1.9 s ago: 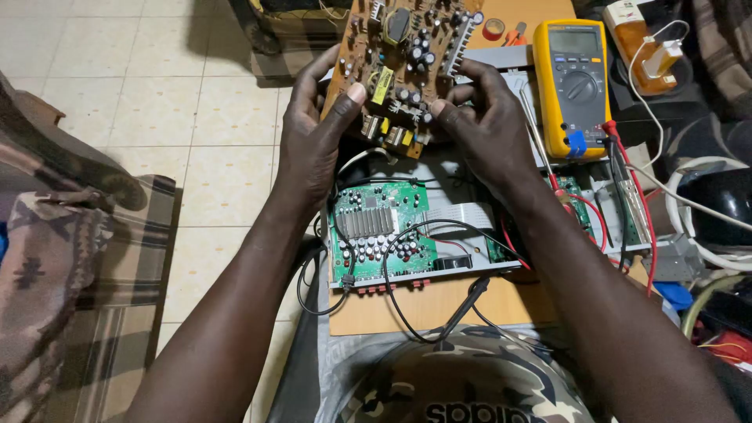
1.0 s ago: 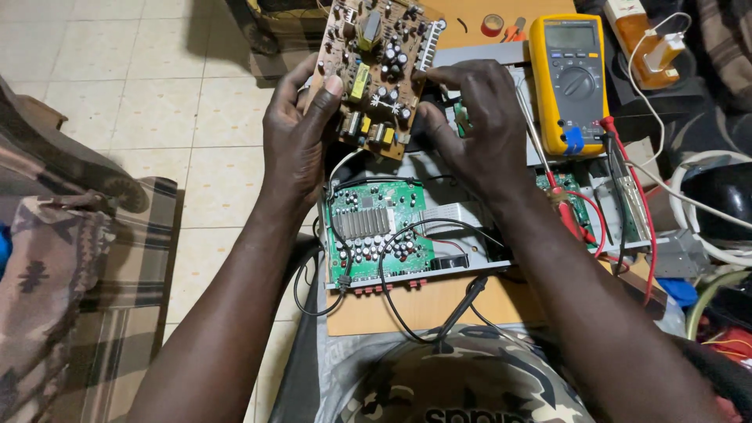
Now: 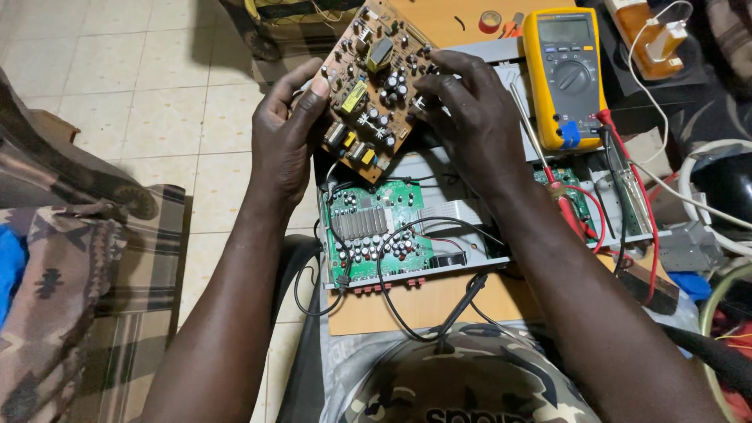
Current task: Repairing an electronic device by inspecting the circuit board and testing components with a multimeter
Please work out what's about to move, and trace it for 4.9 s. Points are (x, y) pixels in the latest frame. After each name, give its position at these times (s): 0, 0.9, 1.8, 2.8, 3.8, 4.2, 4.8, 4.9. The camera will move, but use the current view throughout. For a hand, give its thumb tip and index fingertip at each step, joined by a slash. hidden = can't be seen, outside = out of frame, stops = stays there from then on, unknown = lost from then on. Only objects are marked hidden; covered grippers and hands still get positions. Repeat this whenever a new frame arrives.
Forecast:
brown power supply circuit board: (378, 88) (410, 47) (376, 124) (368, 138) (375, 140) (373, 140) (381, 135) (383, 133)
white power cable with connector: (331, 170) (356, 154) (267, 138) (278, 136) (279, 137) (280, 138) hidden hidden
left hand: (323, 86)/(323, 64) (337, 105)/(359, 152) (221, 98)/(275, 130) (255, 101)/(304, 128) (275, 105)/(309, 129) (280, 88)/(311, 129) (361, 197)/(365, 195) (363, 196)/(367, 202)
right hand: (416, 109)/(420, 78) (431, 97)/(447, 85) (418, 131)/(415, 114) (405, 154)/(406, 136) (400, 157)/(411, 150) (404, 154)/(403, 145) (409, 137)/(410, 127) (411, 135)/(411, 125)

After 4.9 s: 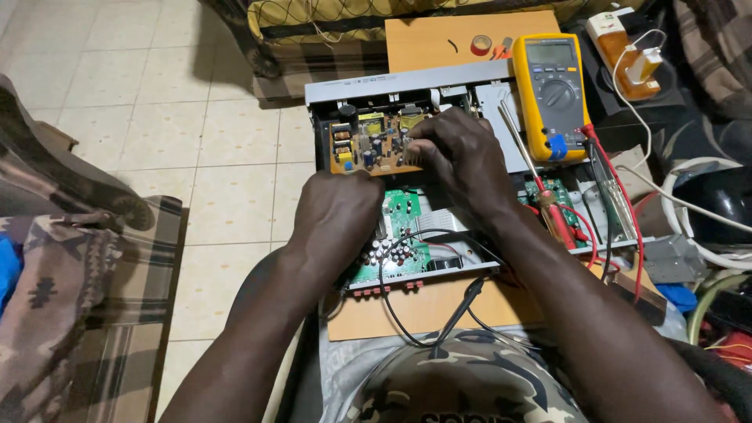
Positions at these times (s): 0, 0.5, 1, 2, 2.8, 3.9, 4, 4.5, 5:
white power cable with connector: hidden hidden hidden (323, 166) (298, 154) (297, 151) (298, 149) (299, 139) hidden
left hand: (364, 202)/(368, 208) (365, 207)/(371, 206) (356, 188)/(362, 204) (351, 172)/(354, 165) (323, 144)/(313, 154) (318, 142)/(310, 147) (319, 141)/(311, 141) (318, 146)/(306, 124) (331, 169)/(342, 119)
right hand: (411, 144)/(412, 135) (409, 147)/(410, 137) (411, 145)/(412, 138) (406, 169)/(412, 159) (403, 173)/(406, 161) (407, 170)/(405, 153) (410, 156)/(410, 151) (406, 155)/(415, 154) (411, 141)/(411, 141)

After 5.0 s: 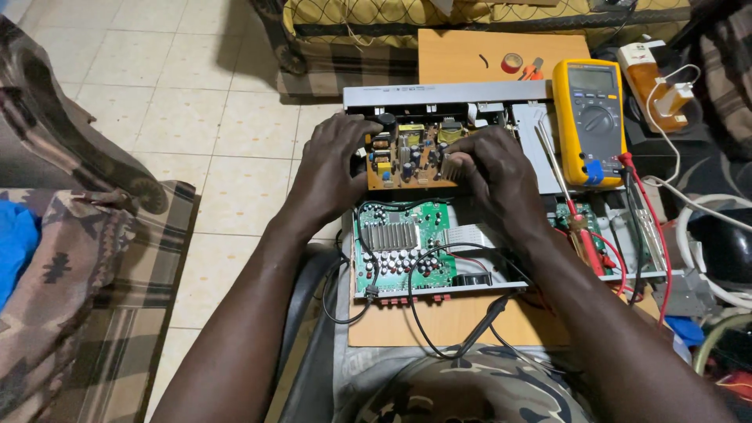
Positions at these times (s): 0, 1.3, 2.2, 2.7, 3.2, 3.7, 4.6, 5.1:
brown power supply circuit board: (421, 154) (454, 108) (424, 142) (421, 148) stops
red-handled screwdriver: (576, 219) (576, 219) (576, 219) (576, 219) (574, 219) (559, 225) (453, 160) (388, 148)
white power cable with connector: hidden (345, 145) (361, 160) (361, 159) (357, 160) stops
left hand: (367, 173)/(384, 125) (350, 155)/(359, 100) (369, 180)/(368, 169) (371, 173)/(368, 158) (366, 167)/(360, 139) (354, 166)/(366, 172) (345, 165)/(362, 178) (349, 167)/(362, 179)
right hand: (455, 154)/(452, 153) (476, 140)/(478, 130) (449, 182)/(448, 163) (547, 190)/(557, 179) (572, 245)/(587, 228) (548, 250)/(577, 226) (467, 156)/(537, 67) (387, 139)/(402, 71)

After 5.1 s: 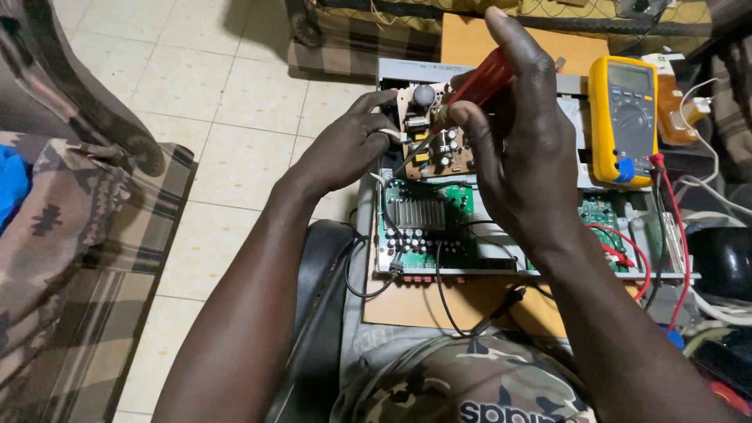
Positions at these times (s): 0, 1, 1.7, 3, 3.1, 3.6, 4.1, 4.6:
red-handled screwdriver: (447, 114) (422, 102) (420, 114) (431, 112) (433, 108) (469, 105) (507, 96) (507, 97)
left hand: (385, 138)/(394, 152) (382, 143)/(400, 150) (384, 142)/(401, 138) (386, 139)/(396, 141) (386, 138)/(395, 140) (388, 145)/(393, 144) (386, 166)/(401, 153) (405, 168)/(400, 155)
right hand: (458, 100)/(498, 21) (410, 111)/(412, 49) (406, 141)/(408, 114) (407, 137)/(413, 102) (415, 136)/(417, 103) (430, 126)/(436, 112) (468, 110)/(474, 96) (467, 108)/(473, 94)

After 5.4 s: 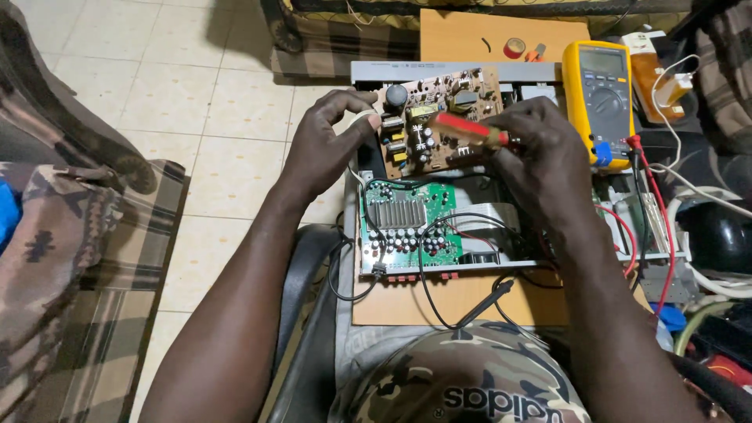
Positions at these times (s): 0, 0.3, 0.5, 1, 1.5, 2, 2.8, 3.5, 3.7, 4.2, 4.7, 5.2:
brown power supply circuit board: (439, 120) (442, 122) (442, 121) (446, 121) (438, 142) (432, 138) (435, 136) (435, 136) (435, 136) (435, 136) (435, 136) (443, 134)
red-handled screwdriver: (493, 136) (465, 162) (460, 162) (466, 158) (476, 161) (465, 150) (523, 125) (521, 156) (505, 164) (512, 159) (523, 154) (689, 138)
white power cable with connector: (353, 120) (352, 114) (356, 111) (354, 109) (351, 104) (354, 104) (356, 102) (356, 92) (346, 93) (337, 101) (362, 126) (362, 126)
left hand: (381, 117)/(376, 117) (372, 109)/(367, 112) (372, 109)/(367, 113) (359, 102)/(355, 115) (358, 100)/(358, 110) (364, 104)/(360, 114) (363, 102)/(359, 109) (367, 87)/(364, 85) (357, 95)/(364, 84) (344, 107)/(359, 94) (317, 71)/(320, 88) (448, 151)/(438, 126)
right hand: (494, 151)/(488, 130) (472, 170)/(464, 144) (465, 168)/(466, 149) (467, 173)/(469, 147) (486, 171)/(470, 151) (477, 159)/(462, 140) (535, 115)/(514, 114) (521, 173)/(521, 146) (510, 189)/(512, 143) (515, 179)/(519, 146) (525, 172)/(527, 150) (661, 121)/(599, 144)

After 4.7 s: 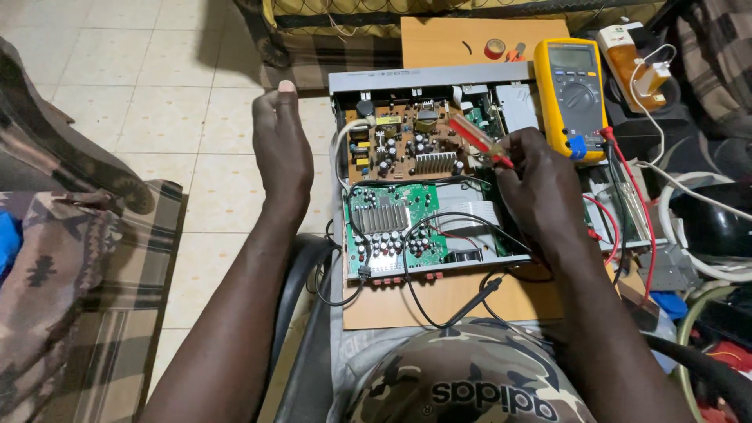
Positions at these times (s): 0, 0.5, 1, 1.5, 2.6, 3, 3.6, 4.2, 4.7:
brown power supply circuit board: (404, 142) (415, 139) (411, 135) (412, 132) (420, 125) (429, 129) (424, 139) stops
red-handled screwdriver: (497, 153) (643, 127) (550, 193) (544, 190) (536, 170) (527, 145) (538, 142) (519, 145) (517, 143)
left hand: (287, 87)/(294, 102) (421, 154)/(409, 131) (435, 163)/(426, 160) (433, 154)/(422, 147) (437, 147)/(424, 141) (436, 150)/(425, 143) (440, 160)/(425, 158) stops
right hand: (500, 170)/(500, 148) (614, 113)/(563, 138) (525, 171)/(520, 175) (520, 166)/(505, 158) (514, 150)/(513, 142) (507, 136)/(494, 129) (512, 132)/(496, 124) (505, 134)/(491, 122) (501, 135)/(494, 118)

